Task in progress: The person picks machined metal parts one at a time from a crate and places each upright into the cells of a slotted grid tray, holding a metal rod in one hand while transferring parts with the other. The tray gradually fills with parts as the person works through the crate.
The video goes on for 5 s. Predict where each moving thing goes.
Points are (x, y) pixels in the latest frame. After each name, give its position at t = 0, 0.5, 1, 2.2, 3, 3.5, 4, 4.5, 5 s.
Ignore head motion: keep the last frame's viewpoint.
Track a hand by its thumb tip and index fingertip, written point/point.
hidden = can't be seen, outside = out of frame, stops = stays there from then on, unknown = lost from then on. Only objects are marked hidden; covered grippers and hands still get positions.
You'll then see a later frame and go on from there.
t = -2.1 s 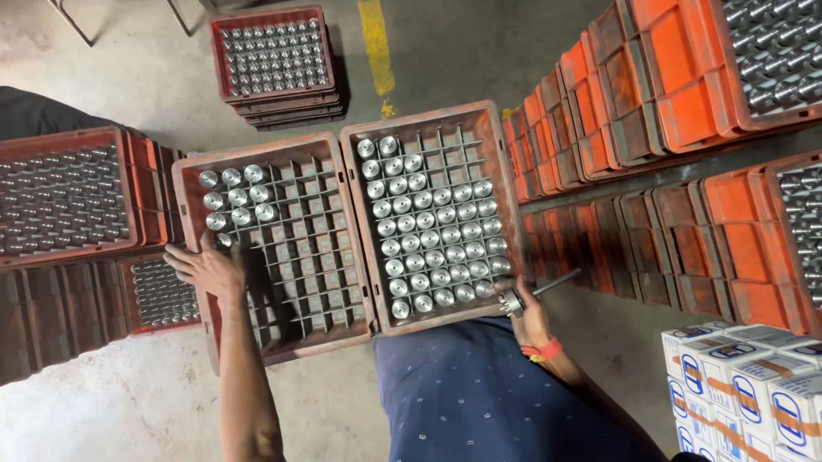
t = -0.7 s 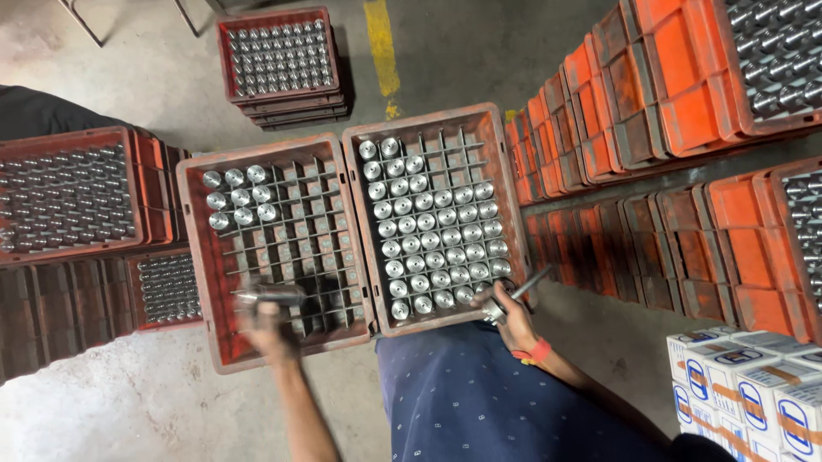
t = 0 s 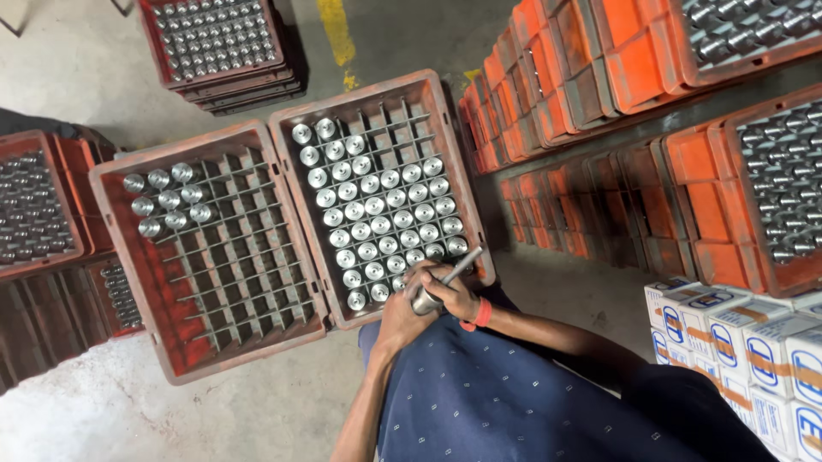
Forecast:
metal rod gauge tool: (452, 275) (524, 236) (504, 261) (437, 260) (517, 240) (510, 261) (512, 259) (479, 267) (424, 264)
machined steel part: (424, 300) (347, 152) (361, 120) (361, 120) (361, 120) (361, 107) (348, 121) stops
machined steel part: (199, 213) (199, 213) (199, 213) (409, 295) (382, 158) stops
machined steel part: (175, 219) (175, 219) (175, 219) (175, 219) (175, 219) (175, 219) (175, 219) (178, 224) (349, 299)
left hand: (438, 313)/(427, 288) (355, 160)/(334, 136) (248, 201)/(232, 194) (424, 300)/(409, 272) (369, 171)/(375, 143) (361, 122)/(374, 94) (268, 211)/(243, 201) (207, 213)/(172, 208) (376, 291)/(365, 284)
right hand: (425, 277)/(413, 297) (515, 221)/(491, 230) (490, 248)/(470, 261) (415, 254)/(405, 273) (503, 223)/(485, 234) (498, 245)/(478, 258) (497, 243)/(478, 255) (462, 256)/(449, 268) (400, 261)/(389, 274)

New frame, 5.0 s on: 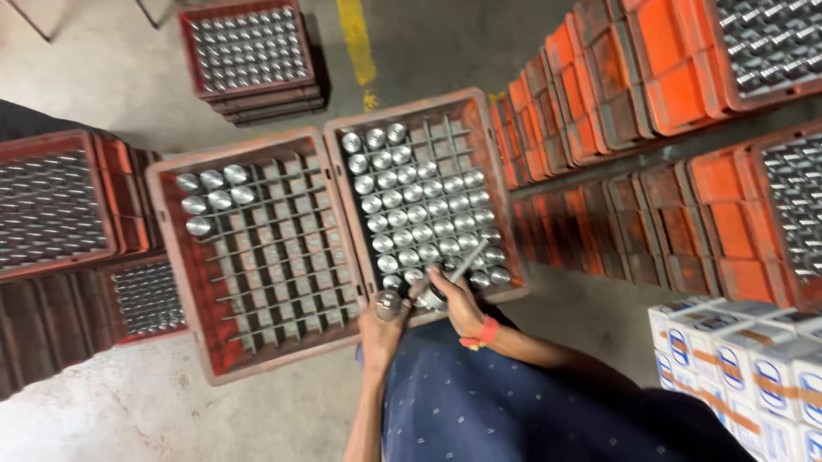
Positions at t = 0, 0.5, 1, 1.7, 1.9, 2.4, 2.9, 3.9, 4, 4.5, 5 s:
metal rod gauge tool: (456, 273) (473, 275) (543, 248) (527, 278) (515, 280) (466, 267) (481, 268) (530, 274) (527, 278) (518, 291) (467, 264)
machined steel part: (388, 304) (453, 305) (408, 156) (422, 150) stops
machined steel part: (198, 226) (198, 226) (198, 226) (204, 225) (199, 233) (381, 288) (459, 299) (417, 129) stops
machined steel part: (243, 194) (243, 194) (243, 194) (243, 194) (243, 194) (243, 194) (243, 194) (243, 194) (243, 194) (220, 232) (434, 298)
left hand: (408, 300)/(396, 292) (461, 315)/(449, 295) (410, 170)/(404, 143) (224, 226)/(182, 209) (216, 228)/(180, 223) (402, 287)/(391, 286) (471, 313)/(454, 284) (284, 197)/(252, 189) (258, 202)/(217, 189) (250, 228)/(218, 220) (443, 303)/(431, 283)
right hand: (433, 270)/(421, 283) (451, 272)/(439, 289) (534, 232)/(511, 244) (511, 264)/(500, 270) (500, 268)/(487, 278) (449, 258)/(436, 277) (455, 267)/(445, 281) (515, 260)/(497, 272) (514, 265)/(498, 275) (502, 277)/(487, 287) (447, 257)/(435, 274)

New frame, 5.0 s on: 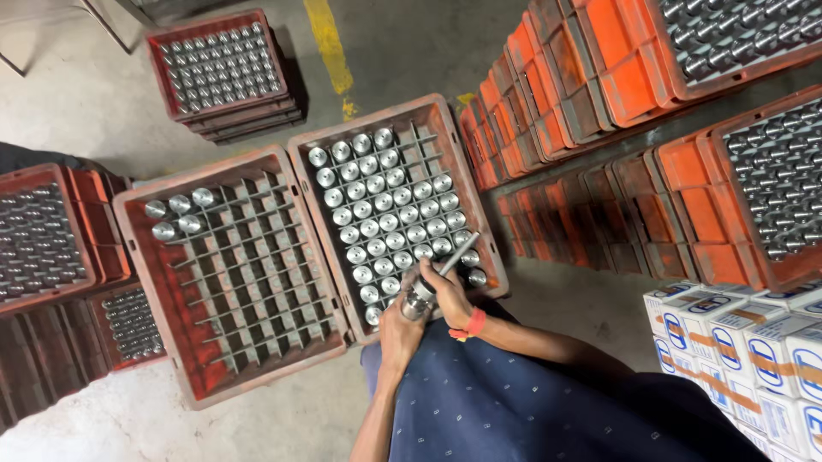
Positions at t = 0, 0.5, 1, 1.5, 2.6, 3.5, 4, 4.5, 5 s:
metal rod gauge tool: (446, 267) (488, 240) (522, 245) (520, 281) (459, 283) (513, 266) (519, 280) (494, 280) (458, 277)
machined steel part: (415, 304) (425, 281) (416, 170) stops
machined steel part: (202, 198) (202, 198) (202, 198) (202, 198) (437, 309) (437, 164) stops
machined steel part: (187, 223) (187, 223) (187, 223) (187, 223) (187, 223) (187, 223) (194, 223) (225, 288) (432, 307)
left hand: (425, 308)/(412, 289) (438, 287)/(416, 275) (399, 191)/(393, 176) (229, 209)/(185, 194) (451, 321)/(438, 299) (409, 196)/(409, 185) (215, 221)/(176, 209) (262, 272)/(245, 267) (443, 315)/(433, 290)
right hand: (425, 262)/(415, 280) (472, 227)/(453, 245) (510, 232)/(491, 243) (507, 267)/(490, 278) (437, 276)/(426, 299) (498, 254)/(482, 270) (504, 265)/(490, 273) (476, 272)/(465, 278) (434, 268)/(424, 285)

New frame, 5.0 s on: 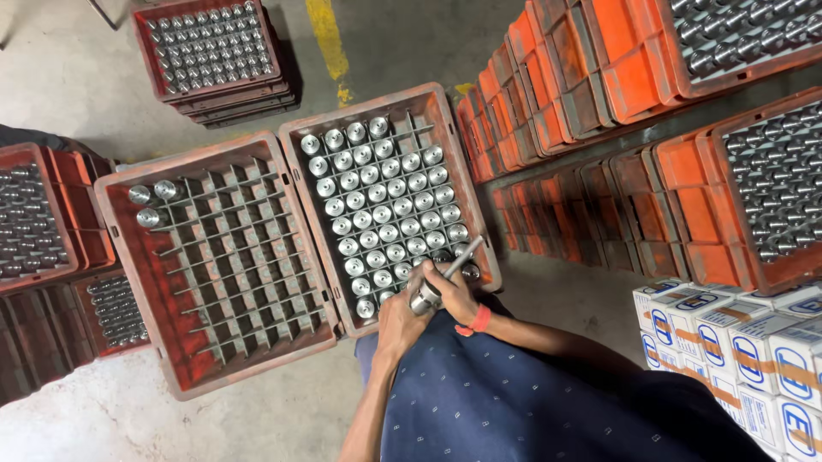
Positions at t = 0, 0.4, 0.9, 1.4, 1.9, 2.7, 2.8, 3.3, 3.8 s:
metal rod gauge tool: (451, 271) (498, 230) (505, 257) (505, 276) (479, 280) (455, 256) (484, 232) (524, 252) (507, 277)
machined steel part: (424, 300) (423, 262) (405, 144) stops
machined steel part: (148, 218) (148, 218) (148, 218) (153, 217) (162, 283) (433, 289) (427, 272) (428, 136) (428, 136)
left hand: (435, 309)/(425, 283) (441, 271)/(418, 246) (394, 164)/(396, 146) (179, 225)/(130, 205) (195, 275)/(163, 271) (447, 299)/(431, 276) (442, 277)/(421, 257) (408, 167)/(408, 150) (197, 193)/(144, 174)
right hand: (427, 261)/(416, 278) (477, 218)/(463, 232) (489, 244)/(473, 257) (489, 263)/(478, 271) (460, 271)/(447, 283) (437, 249)/(426, 268) (467, 223)/(450, 240) (511, 236)/(493, 247) (491, 260)/(481, 264)

